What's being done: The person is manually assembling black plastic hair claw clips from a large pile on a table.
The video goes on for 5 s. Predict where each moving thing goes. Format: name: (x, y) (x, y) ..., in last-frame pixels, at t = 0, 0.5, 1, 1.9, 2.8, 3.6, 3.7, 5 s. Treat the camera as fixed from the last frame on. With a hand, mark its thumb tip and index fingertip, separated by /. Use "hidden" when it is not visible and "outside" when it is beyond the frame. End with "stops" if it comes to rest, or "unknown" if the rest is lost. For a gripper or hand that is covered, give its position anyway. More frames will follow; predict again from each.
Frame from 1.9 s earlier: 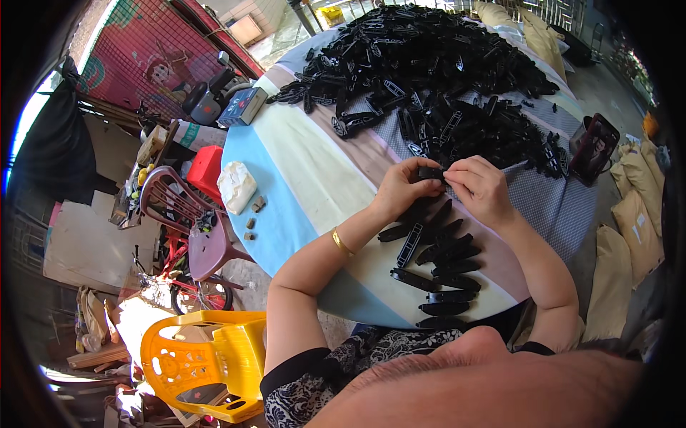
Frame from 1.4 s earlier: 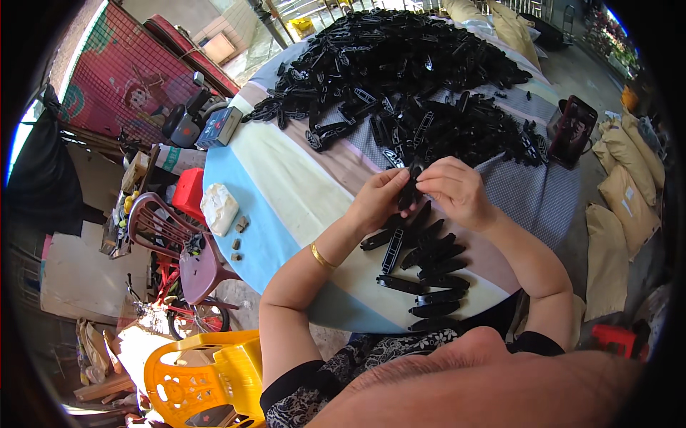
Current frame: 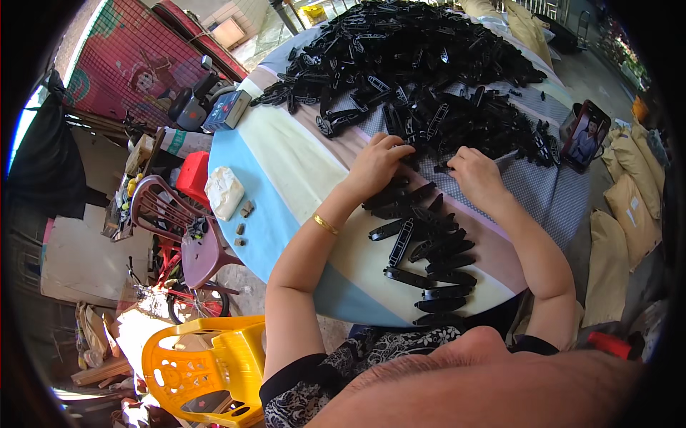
black plastic hair clip: (408, 157) (415, 156) (427, 166) (421, 167) hidden hidden hidden hidden
black plastic hair clip: hidden hidden hidden hidden (399, 133) (421, 163) (421, 163) hidden
left hand: (398, 163)/(408, 149) (401, 146)/(410, 148) (426, 175)/(428, 157) (423, 178)/(415, 141) (408, 140)/(393, 133) (425, 173)/(425, 157) (425, 172)/(425, 157) (388, 129)/(372, 111)
right hand: (453, 173)/(448, 163) (448, 160)/(443, 150) (446, 168)/(446, 162) (430, 181)/(426, 170) (448, 160)/(449, 150) (445, 171)/(440, 164) (444, 172)/(439, 165) (444, 167)/(434, 158)

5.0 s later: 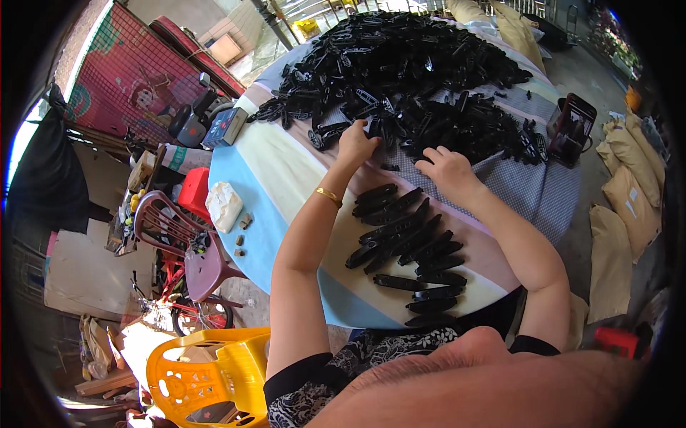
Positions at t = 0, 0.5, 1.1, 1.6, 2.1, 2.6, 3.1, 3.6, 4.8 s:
black plastic hair clip: (371, 128) (409, 162) (408, 165) (410, 164) (413, 171) (376, 192) (376, 192) (376, 192) hidden
black plastic hair clip: hidden hidden hidden hidden hidden hidden hidden (337, 139) (393, 166)
left hand: (377, 139)/(361, 122) (406, 173)/(407, 157) (414, 175)/(416, 164) (410, 170)/(412, 157) (412, 180)/(414, 164) (383, 175)/(387, 158) (363, 154)/(355, 133) (356, 146)/(349, 123) (403, 164)/(409, 155)
right hand: (431, 173)/(421, 165) (434, 159)/(432, 150) (432, 172)/(425, 164) (426, 178)/(422, 159) (423, 183)/(417, 167) (399, 172)/(392, 166) (420, 181)/(420, 173) (424, 171)/(428, 165) (428, 166)/(430, 163)

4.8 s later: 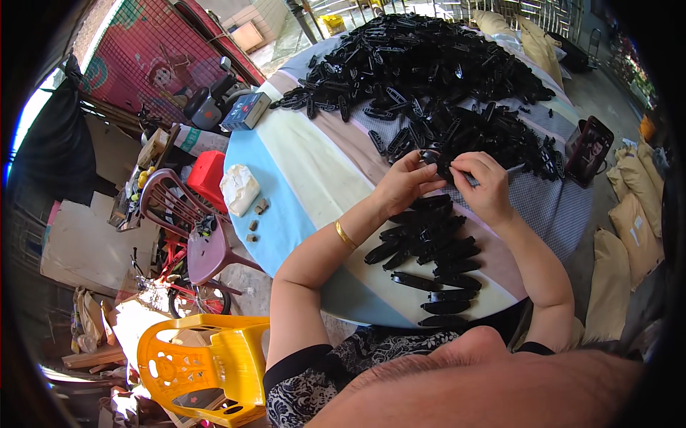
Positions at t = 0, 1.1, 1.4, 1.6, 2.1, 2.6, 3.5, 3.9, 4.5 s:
black plastic hair clip: (436, 163) (430, 162) (385, 284) stops
black plastic hair clip: (377, 142) (377, 142) (377, 142) (379, 142) (376, 138) (436, 169) (429, 187) (440, 178) hidden
left hand: (430, 165)/(436, 157) (434, 182)/(431, 156) (421, 180)/(415, 165) (389, 143)/(379, 134) (383, 148)/(375, 126) (441, 181)/(438, 165) (433, 172)/(438, 183) (432, 193)/(439, 172) (418, 165)/(412, 156)
right hand: (456, 169)/(458, 167) (461, 162)/(455, 153) (470, 173)/(476, 169) (465, 176)/(470, 171) (457, 170)/(461, 160) (453, 173)/(452, 167) (456, 191)/(448, 183) (445, 189)/(444, 167) (465, 161)/(461, 149)

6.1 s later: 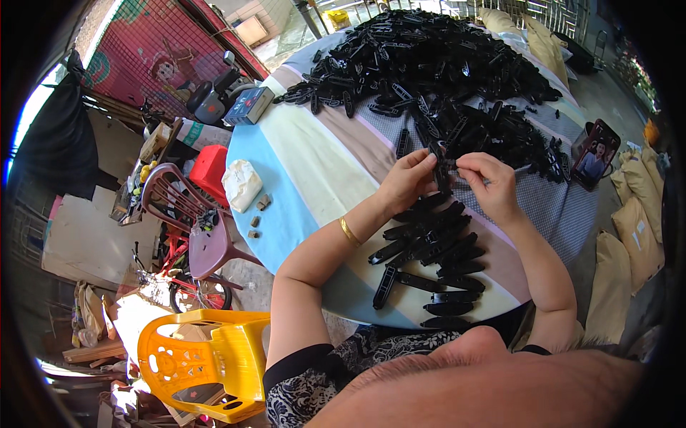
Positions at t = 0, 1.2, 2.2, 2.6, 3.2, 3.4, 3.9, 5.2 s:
black plastic hair clip: (442, 171) (431, 196) hidden hidden hidden hidden hidden hidden
black plastic hair clip: (403, 143) (403, 143) (443, 165) (440, 165) (433, 168) hidden hidden hidden
black plastic hair clip: hidden hidden hidden hidden hidden hidden (414, 128) (441, 161)
left hand: (432, 157)/(442, 154) (434, 199)/(437, 182) (439, 175)/(439, 157) (441, 171)/(439, 157) (436, 184)/(434, 161) (430, 206)/(423, 197) (421, 140)/(399, 117) (449, 174)/(448, 157)
right hand: (462, 171)/(460, 165) (468, 162)/(464, 149) (457, 173)/(462, 169) (456, 179)/(455, 173) (475, 160)/(473, 156) (494, 168)/(497, 163) (478, 170)/(484, 164) (464, 173)/(466, 171)

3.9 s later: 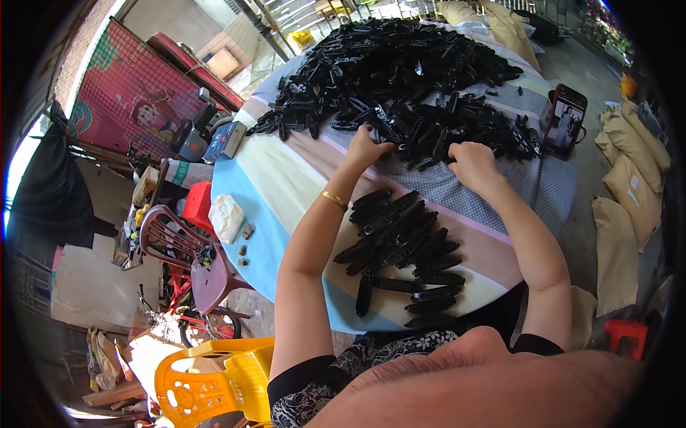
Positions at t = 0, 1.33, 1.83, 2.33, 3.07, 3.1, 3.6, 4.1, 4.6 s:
black plastic hair clip: (379, 136) (401, 165) (407, 172) (393, 206) hidden hidden hidden hidden hidden
black plastic hair clip: hidden hidden hidden hidden (409, 153) (406, 156) (408, 172) (400, 167) (402, 175)
left hand: (387, 147)/(364, 129) (412, 175)/(410, 159) (414, 180)/(415, 164) (395, 227)/(398, 203) (419, 161)/(412, 143) (416, 163)/(408, 142) (409, 180)/(409, 171) (405, 174)/(406, 161) (404, 187)/(401, 155)
right hand: (447, 165)/(452, 158) (425, 171)/(425, 169) (414, 185)/(414, 166) (458, 147)/(462, 142) (451, 144)/(447, 137) (448, 146)/(443, 139) (422, 167)/(419, 157) (420, 176)/(419, 168) (413, 188)/(407, 170)

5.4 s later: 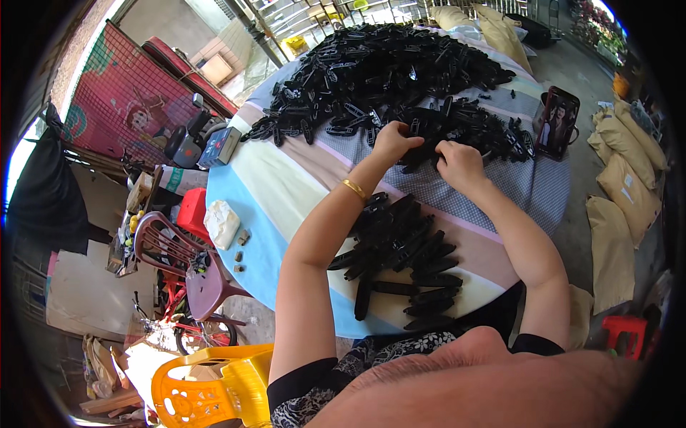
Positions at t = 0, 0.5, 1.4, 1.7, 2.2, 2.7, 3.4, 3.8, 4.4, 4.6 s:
black plastic hair clip: (413, 132) (400, 168) (400, 180) (377, 177) hidden hidden hidden hidden hidden hidden
black plastic hair clip: hidden hidden hidden hidden (403, 147) (391, 161) (405, 168) (401, 173) (358, 174) (342, 201)
left hand: (420, 141)/(405, 133) (401, 181)/(397, 162) (405, 189)/(405, 172) (385, 190)/(381, 161) (402, 157)/(401, 147) (392, 169)/(392, 155) (402, 176)/(405, 164) (397, 182)/(396, 167) (356, 180)/(358, 172) (341, 190)/(343, 187)
right hand: (442, 159)/(442, 153) (419, 166)/(419, 158) (408, 194)/(406, 178) (426, 170)/(424, 157) (440, 163)/(442, 155) (435, 141)/(433, 142) (417, 171)/(419, 164) (406, 187)/(407, 171) (441, 148)/(430, 135) (445, 145)/(434, 132)

